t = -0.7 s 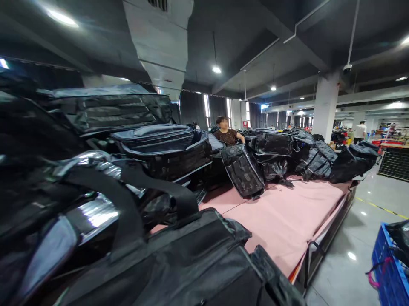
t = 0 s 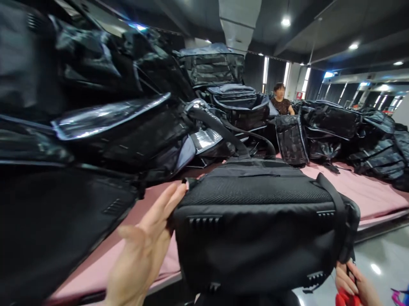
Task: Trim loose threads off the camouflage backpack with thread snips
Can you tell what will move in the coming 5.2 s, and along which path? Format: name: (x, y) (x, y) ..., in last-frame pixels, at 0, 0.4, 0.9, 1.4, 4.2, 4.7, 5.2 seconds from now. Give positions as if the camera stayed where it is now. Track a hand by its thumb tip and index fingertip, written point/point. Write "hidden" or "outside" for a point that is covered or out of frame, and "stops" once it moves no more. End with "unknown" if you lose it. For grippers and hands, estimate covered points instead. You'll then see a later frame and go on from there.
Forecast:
camouflage backpack: (262, 221) (263, 220) (292, 191) (293, 217) (297, 207) (277, 207) (273, 210)
black thread snips with red ribbon: (350, 276) (350, 263) (356, 197) (308, 258) hidden (338, 267) (329, 253)
left hand: (121, 227)/(175, 188) (207, 203)/(199, 175) (263, 278)/(263, 256) (233, 258)/(234, 248) unknown
right hand: (346, 259)/(349, 270) (347, 245)/(349, 253) (344, 195)/(328, 191) (313, 260)/(298, 241) (361, 251)/(355, 250) (326, 262)/(329, 258) (324, 249)/(321, 248)

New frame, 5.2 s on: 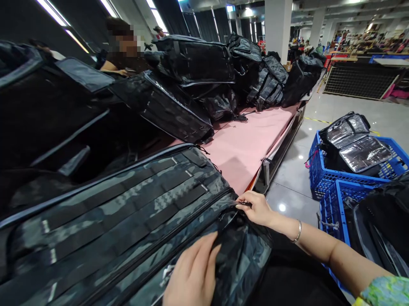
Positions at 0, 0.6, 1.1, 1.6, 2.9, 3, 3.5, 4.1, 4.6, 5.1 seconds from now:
camouflage backpack: (153, 234) (162, 228) (160, 228) (139, 261) (130, 253) (128, 252) (137, 246) (144, 239) (153, 237) (164, 240)
black thread snips with red ribbon: (244, 203) (247, 199) (249, 200) (251, 204) (235, 203) (236, 202) (237, 212) (236, 202) (245, 201) (262, 216)
right hand: (239, 206)/(237, 206) (238, 204)/(240, 205) (241, 204)/(241, 204) (242, 209)/(242, 205) (230, 207)/(229, 212) (231, 207)/(230, 212) (230, 222)/(231, 212) (232, 218)/(231, 211) (235, 211)/(234, 213) (253, 222)/(255, 220)

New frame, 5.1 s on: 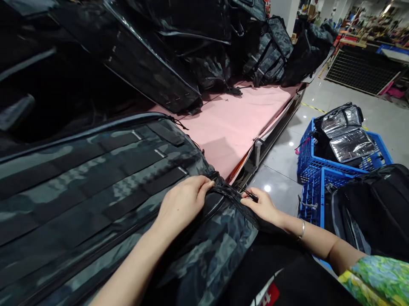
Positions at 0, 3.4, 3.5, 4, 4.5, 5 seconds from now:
camouflage backpack: (137, 212) hidden hidden (23, 250) (31, 241) (43, 239)
black thread snips with red ribbon: (251, 196) (223, 109) (185, 160) (150, 234) (137, 246) (158, 238)
right hand: (241, 200)/(243, 199) (189, 118)/(186, 110) (147, 167)/(150, 164) (134, 251)/(122, 243) (119, 257)/(107, 259) (140, 249)/(143, 251)

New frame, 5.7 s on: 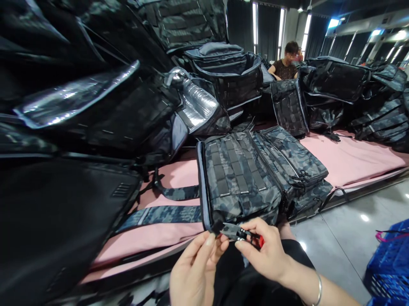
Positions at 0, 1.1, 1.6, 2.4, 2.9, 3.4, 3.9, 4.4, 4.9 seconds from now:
black thread snips with red ribbon: (244, 235) (241, 239) (242, 234) (259, 214) (262, 226) stops
left hand: (217, 238)/(211, 238) (220, 237)/(217, 239) (223, 237)/(217, 233) (233, 225)/(225, 209) (247, 226)/(244, 227) (247, 222)/(245, 225) (247, 224)/(246, 226) (247, 226)/(246, 227) (247, 228)/(247, 228)
right hand: (238, 246)/(240, 235) (236, 248)/(235, 236) (238, 241)/(238, 234) (253, 221)/(251, 211) (256, 228)/(254, 223) (262, 236)/(263, 229) (259, 232)/(259, 226) stops

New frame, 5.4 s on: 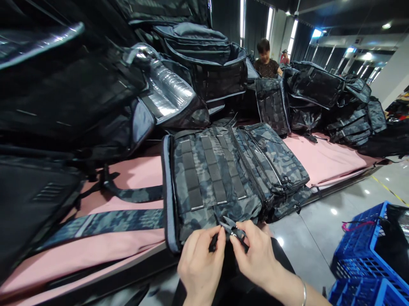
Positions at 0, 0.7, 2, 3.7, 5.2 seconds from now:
camouflage backpack: (234, 180) (234, 180) (237, 174) (263, 207) (277, 208)
black thread snips with red ribbon: (235, 231) (234, 235) (236, 221) (245, 183) (249, 186)
left hand: (221, 231)/(220, 233) (220, 232)/(220, 234) (212, 208)/(208, 215) (189, 206)/(189, 205) (215, 176)/(208, 181)
right hand: (236, 239)/(235, 232) (234, 239)/(232, 233) (233, 225)/(232, 218) (244, 184)/(240, 182) (245, 192)/(243, 184)

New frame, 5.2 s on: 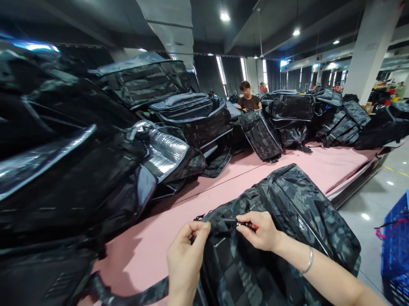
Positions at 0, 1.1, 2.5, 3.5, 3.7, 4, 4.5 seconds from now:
black thread snips with red ribbon: (243, 224) (256, 217) (253, 218) (241, 203) (233, 200) (238, 201) (238, 202)
left hand: (209, 224)/(205, 230) (210, 230)/(210, 229) (214, 223)/(215, 230) (228, 220)/(227, 223) (227, 222)/(228, 222) (216, 209)/(215, 202) (216, 207)/(221, 210)
right hand: (240, 231)/(237, 223) (246, 217)/(244, 216) (243, 219)/(245, 217) (240, 205)/(240, 204) (230, 206)/(231, 199) (236, 205)/(238, 210) (236, 205)/(238, 210)

